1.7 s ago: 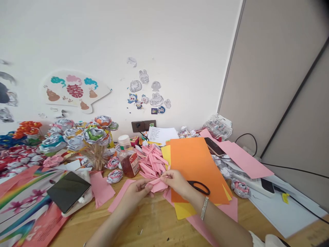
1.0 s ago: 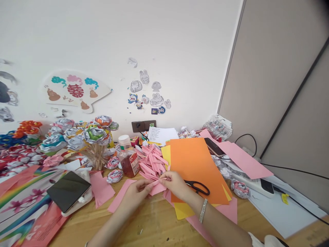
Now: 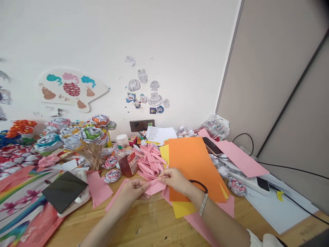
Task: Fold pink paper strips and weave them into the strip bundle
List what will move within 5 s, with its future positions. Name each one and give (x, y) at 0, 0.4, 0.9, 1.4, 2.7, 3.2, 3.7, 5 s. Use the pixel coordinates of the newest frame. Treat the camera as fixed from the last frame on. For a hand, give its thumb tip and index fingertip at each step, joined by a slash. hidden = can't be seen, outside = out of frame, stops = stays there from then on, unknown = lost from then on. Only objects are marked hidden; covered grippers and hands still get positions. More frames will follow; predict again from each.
pink paper strip: (155, 186) (155, 185) (156, 184) (155, 183) (153, 197) (157, 190) (148, 178) (154, 182)
left hand: (152, 184)/(149, 189) (152, 183)/(150, 190) (150, 181)/(148, 185) (149, 180)/(147, 185) (155, 188)/(153, 196) (155, 189)/(152, 197) (155, 183)/(152, 185) (149, 179)/(149, 183)
right hand: (159, 179)/(158, 182) (161, 179)/(162, 180) (162, 177)/(163, 179) (162, 177)/(163, 178) (155, 188)/(157, 192) (161, 178)/(161, 181) (157, 185)/(158, 187) (160, 177)/(156, 178)

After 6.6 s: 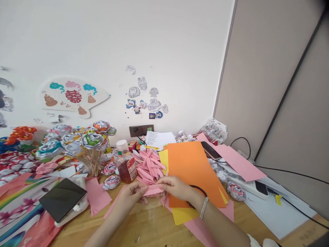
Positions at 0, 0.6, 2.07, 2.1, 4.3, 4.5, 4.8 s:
pink paper rectangle: (114, 204) (114, 204) (114, 204) (114, 204) (114, 204) (114, 204) (115, 195)
left hand: (150, 187)/(149, 192) (148, 188)/(149, 191) (142, 181)/(143, 179) (143, 181)/(143, 179) (121, 198)/(124, 200) (122, 199)/(125, 202) unknown
right hand: (159, 187)/(155, 190) (158, 190)/(154, 190) (155, 189)/(156, 193) (154, 190)/(156, 194) (162, 183)/(163, 188) stops

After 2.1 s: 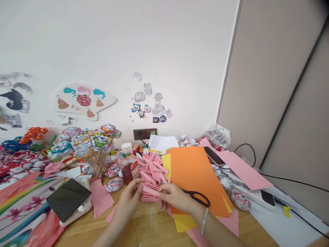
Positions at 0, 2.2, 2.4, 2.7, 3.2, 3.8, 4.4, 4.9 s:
pink paper rectangle: (112, 213) (112, 213) (112, 213) (116, 200) (122, 178) (152, 194) (152, 212) (149, 216)
left hand: (146, 184)/(146, 182) (124, 201)/(127, 203) (124, 202)/(127, 205) unknown
right hand: (157, 194)/(158, 198) (165, 187)/(165, 192) (164, 188)/(165, 193) (165, 188)/(166, 193) (164, 187)/(164, 192) (155, 196)/(155, 202) (155, 197)/(159, 202) (157, 199)/(157, 200)

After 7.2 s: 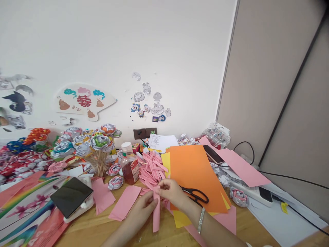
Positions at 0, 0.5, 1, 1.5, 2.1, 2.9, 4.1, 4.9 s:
pink paper rectangle: (157, 211) (157, 211) (156, 211) (155, 212) (156, 209) (159, 194) (157, 202) (154, 191)
left hand: (161, 198)/(165, 197) (161, 197)/(164, 198) (159, 194)/(163, 200) (162, 197)/(162, 205) (165, 206)/(163, 202) (165, 205)/(161, 208) (161, 197)/(163, 210) (155, 192)/(155, 202)
right hand: (155, 190)/(158, 191) (155, 190)/(158, 191) (155, 191)/(158, 192) (154, 191)/(159, 193) (156, 190)/(158, 192) (163, 178)/(164, 181) (161, 182)/(162, 195) (158, 183)/(153, 194)

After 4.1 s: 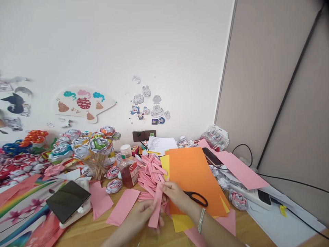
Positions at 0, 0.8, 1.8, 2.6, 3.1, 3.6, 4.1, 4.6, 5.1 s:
pink paper rectangle: (156, 205) (153, 194) (149, 209) (151, 212) (152, 214) (152, 215) (151, 214) (151, 217) (150, 214)
left hand: (160, 200)/(163, 214) (154, 195)/(154, 206) (155, 194)/(151, 203) (155, 195)/(149, 206) (155, 195)/(151, 206) (155, 196)/(151, 207) (152, 196)/(148, 207) (155, 198)/(150, 208) (153, 194)/(150, 203)
right hand: (161, 185)/(162, 198) (158, 186)/(153, 197) (156, 191)/(151, 198) (156, 190)/(156, 195) (156, 188)/(157, 194) (156, 190)/(159, 197) (156, 192)/(162, 200) (156, 190)/(163, 199) (156, 194)/(164, 201)

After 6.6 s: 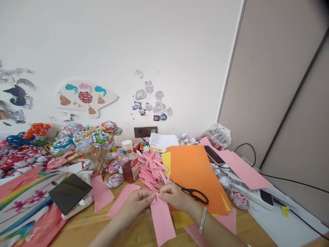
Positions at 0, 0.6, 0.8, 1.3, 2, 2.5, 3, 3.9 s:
pink paper rectangle: (162, 220) (163, 220) (163, 221) (165, 225) (169, 231) (160, 196) (158, 185) (158, 180)
left hand: (158, 194)/(150, 206) (160, 197)/(155, 206) (160, 199)/(155, 206) (161, 204)/(151, 210) (164, 215)/(156, 225) (155, 189)/(148, 204) (150, 187)/(146, 205) (154, 189)/(151, 206)
right hand: (161, 196)/(170, 198) (160, 197)/(170, 198) (160, 197)/(170, 199) (158, 205)/(170, 202) (159, 213)/(165, 215) (162, 186)/(164, 192) (148, 203)/(147, 203) (157, 192)/(157, 198)

